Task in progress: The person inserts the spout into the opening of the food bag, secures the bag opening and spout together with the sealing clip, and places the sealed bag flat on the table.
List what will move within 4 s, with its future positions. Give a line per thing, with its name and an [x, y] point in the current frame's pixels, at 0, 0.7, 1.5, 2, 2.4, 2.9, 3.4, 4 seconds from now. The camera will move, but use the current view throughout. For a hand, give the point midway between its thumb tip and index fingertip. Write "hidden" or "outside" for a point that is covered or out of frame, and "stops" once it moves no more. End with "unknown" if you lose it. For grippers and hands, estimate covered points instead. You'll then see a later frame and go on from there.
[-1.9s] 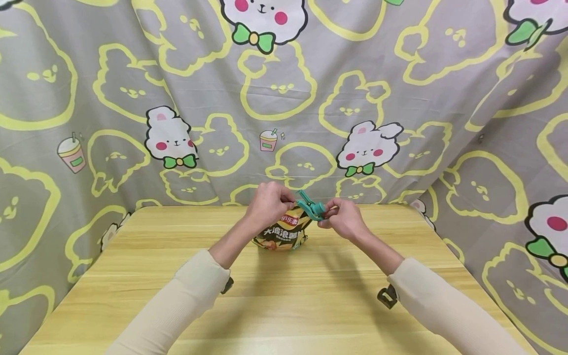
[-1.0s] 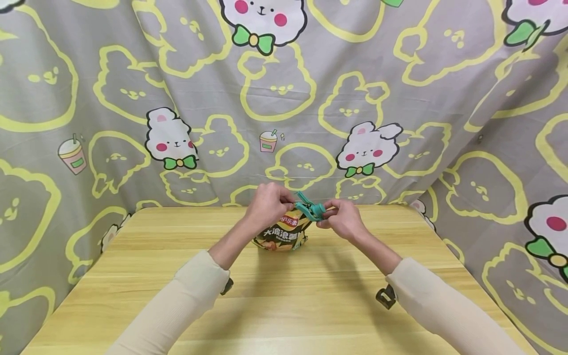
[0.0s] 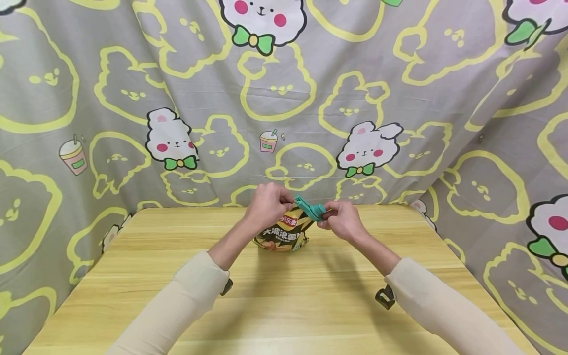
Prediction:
left hand: [294, 207] [301, 204] [306, 204] [309, 206] [309, 206] [309, 205] stops
right hand: [319, 221] [320, 220] [318, 220] [318, 221] [318, 221] [318, 222] [317, 221] [306, 215]

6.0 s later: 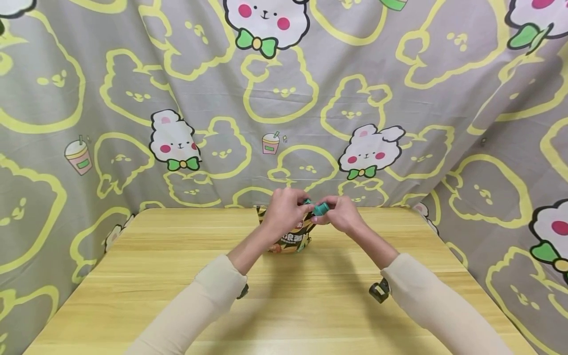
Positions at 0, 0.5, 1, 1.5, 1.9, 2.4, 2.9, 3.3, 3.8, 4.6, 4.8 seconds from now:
yellow and black chip bag: [291, 235] [291, 235] [290, 232] [287, 231] [287, 231] [287, 231] [286, 231] [287, 227] [286, 220] stops
teal sealing clip with spout: [319, 209] [319, 210] [320, 212] [320, 213] [320, 213] [320, 213] [320, 213] [319, 207] [317, 200] [315, 195] [315, 195]
left hand: [315, 207] [314, 209] [305, 207] [268, 196] [253, 211] [255, 237] [263, 241] [266, 238] [266, 232] stops
right hand: [314, 214] [315, 217] [321, 220] [333, 226] [331, 234] [320, 240] [310, 238] [307, 236] [307, 232] stops

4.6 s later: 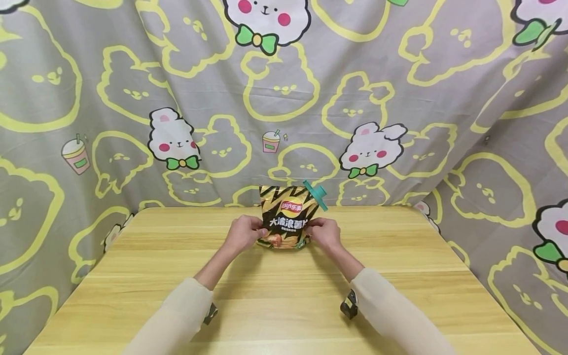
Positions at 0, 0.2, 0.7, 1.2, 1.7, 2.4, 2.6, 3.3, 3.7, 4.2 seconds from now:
yellow and black chip bag: [286, 217] [285, 217] [286, 217] [285, 214] [289, 216] [294, 224] [294, 229] [294, 241] stops
teal sealing clip with spout: [316, 194] [316, 195] [316, 195] [315, 192] [316, 188] [317, 194] [318, 199] [316, 213] [315, 215] [315, 219]
left hand: [267, 231] [267, 232] [266, 233] [262, 232] [265, 230] [271, 229] [272, 232] [272, 241] stops
right hand: [306, 229] [307, 229] [307, 229] [309, 229] [314, 231] [321, 234] [321, 238] [320, 249] stops

